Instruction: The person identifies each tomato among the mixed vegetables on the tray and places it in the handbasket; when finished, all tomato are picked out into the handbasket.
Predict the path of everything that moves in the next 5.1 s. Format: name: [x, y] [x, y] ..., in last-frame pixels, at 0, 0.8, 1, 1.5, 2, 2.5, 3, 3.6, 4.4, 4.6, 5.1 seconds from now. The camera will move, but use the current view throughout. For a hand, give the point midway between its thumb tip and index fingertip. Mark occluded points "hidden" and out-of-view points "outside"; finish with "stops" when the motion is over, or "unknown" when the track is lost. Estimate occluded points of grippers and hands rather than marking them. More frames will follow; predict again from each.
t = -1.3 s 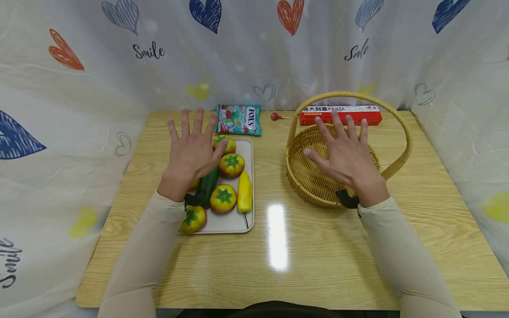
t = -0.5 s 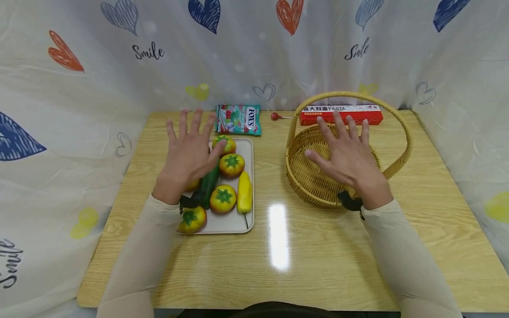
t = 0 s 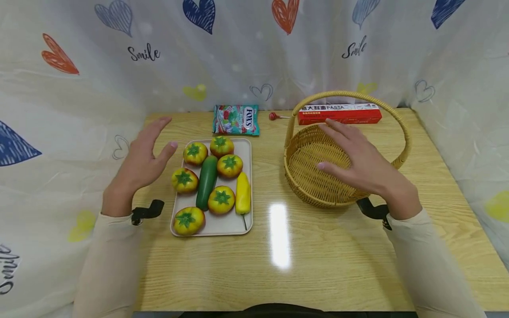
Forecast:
yellow-red tomato: [230, 166] [230, 166] [230, 166] [231, 164] [231, 164] [228, 160] [258, 152] [302, 158] [295, 158] stops
left hand: [173, 130] [173, 143] [178, 151] [182, 158] stops
right hand: [317, 146] [254, 150] [239, 150] [224, 161] [230, 163] [228, 159] [261, 152] [304, 158] [305, 160] [295, 164] [253, 174]

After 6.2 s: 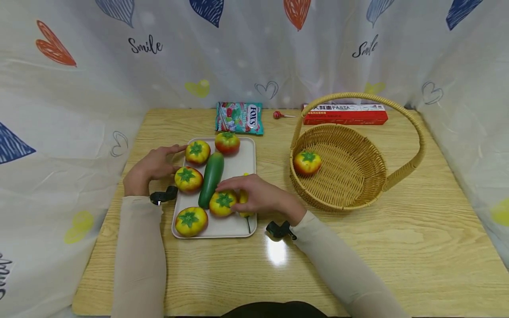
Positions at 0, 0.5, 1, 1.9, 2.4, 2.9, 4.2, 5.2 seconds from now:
yellow-red tomato: [223, 203] [229, 197] [304, 179] [313, 168] [305, 166] stops
yellow-red tomato: [227, 144] [227, 144] [227, 144] [227, 144] [227, 144] [227, 144] [229, 144] [324, 185]
right hand: [221, 201] [231, 194] [307, 178] [311, 167] [292, 160] [237, 139] [230, 141] [323, 183]

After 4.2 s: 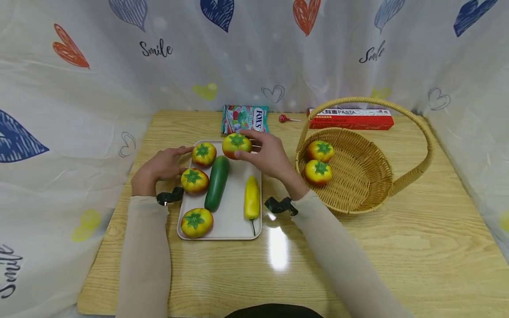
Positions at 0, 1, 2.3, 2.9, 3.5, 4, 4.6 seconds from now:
yellow-red tomato: [236, 146] [330, 189] [317, 178] stops
yellow-red tomato: [204, 155] [204, 155] [204, 155] [204, 155] [203, 154] [201, 150] [281, 176]
right hand: [237, 143] [329, 187] [293, 162] [209, 143] [200, 149] [204, 147] [286, 173]

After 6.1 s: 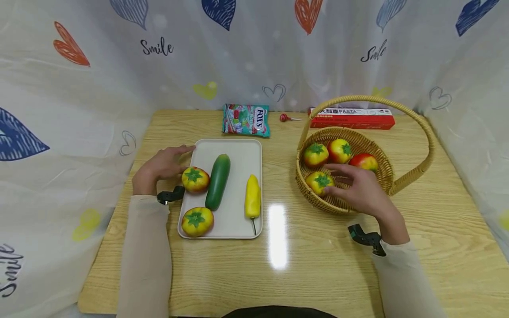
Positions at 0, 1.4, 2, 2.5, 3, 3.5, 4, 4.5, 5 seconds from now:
yellow-red tomato: [195, 179] [195, 180] [193, 180] [238, 175] [325, 167] [337, 167] [336, 173] stops
right hand: [323, 179] [192, 180] [187, 180] [236, 175] [325, 166] [336, 166] [336, 166] [318, 168] [251, 198]

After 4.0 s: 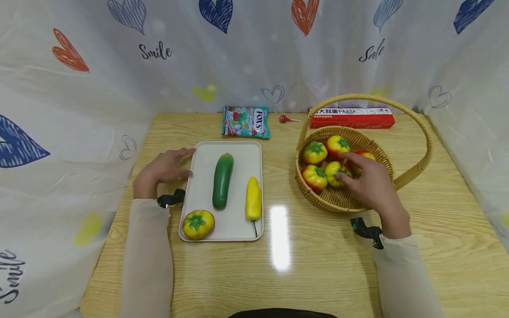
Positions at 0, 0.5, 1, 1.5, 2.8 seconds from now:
yellow-red tomato: [198, 224] [198, 224] [198, 224] [198, 224] [247, 218]
right hand: [336, 166] [318, 169] [251, 200] [203, 222] [241, 219]

